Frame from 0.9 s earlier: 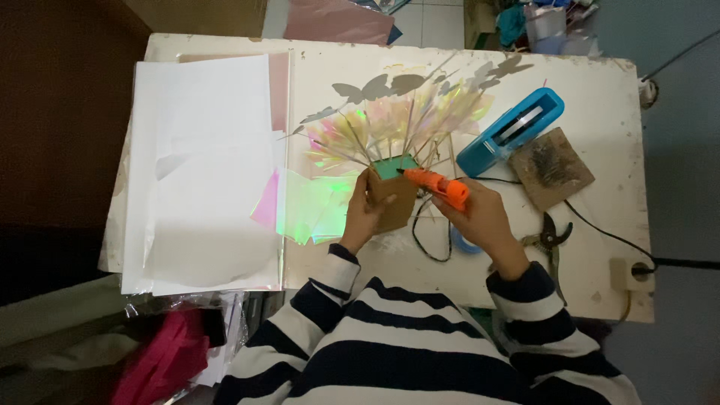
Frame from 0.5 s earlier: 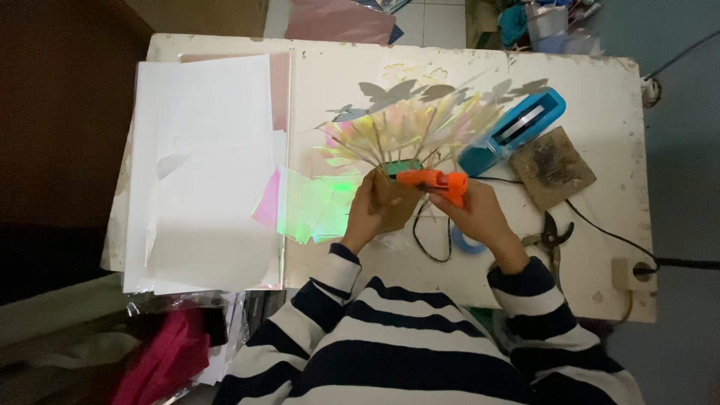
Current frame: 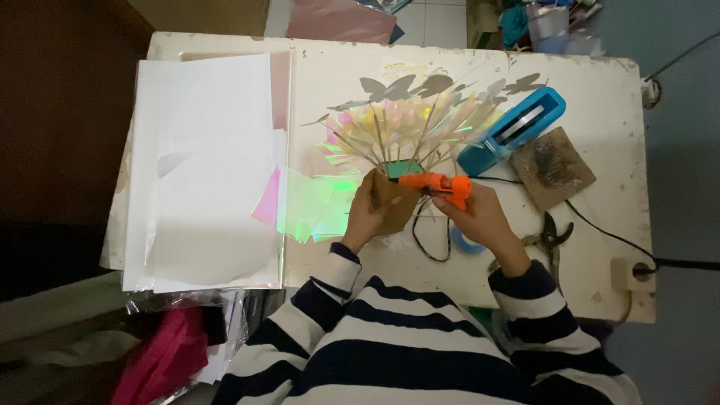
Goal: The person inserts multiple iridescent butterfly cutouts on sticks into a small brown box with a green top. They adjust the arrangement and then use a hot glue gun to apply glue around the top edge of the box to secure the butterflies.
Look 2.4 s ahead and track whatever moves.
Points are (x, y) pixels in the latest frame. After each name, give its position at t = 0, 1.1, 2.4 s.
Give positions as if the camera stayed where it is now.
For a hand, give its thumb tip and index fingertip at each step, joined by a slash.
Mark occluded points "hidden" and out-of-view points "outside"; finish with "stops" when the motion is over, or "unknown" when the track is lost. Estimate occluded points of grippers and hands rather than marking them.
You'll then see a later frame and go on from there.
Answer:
brown box with iridescent butterfly bouquet: (401, 168) (396, 183) (392, 168)
orange hot glue gun: (438, 185) (437, 177) (458, 186)
right hand: (435, 198)/(450, 206) (429, 187)/(441, 195) (453, 194)/(466, 194)

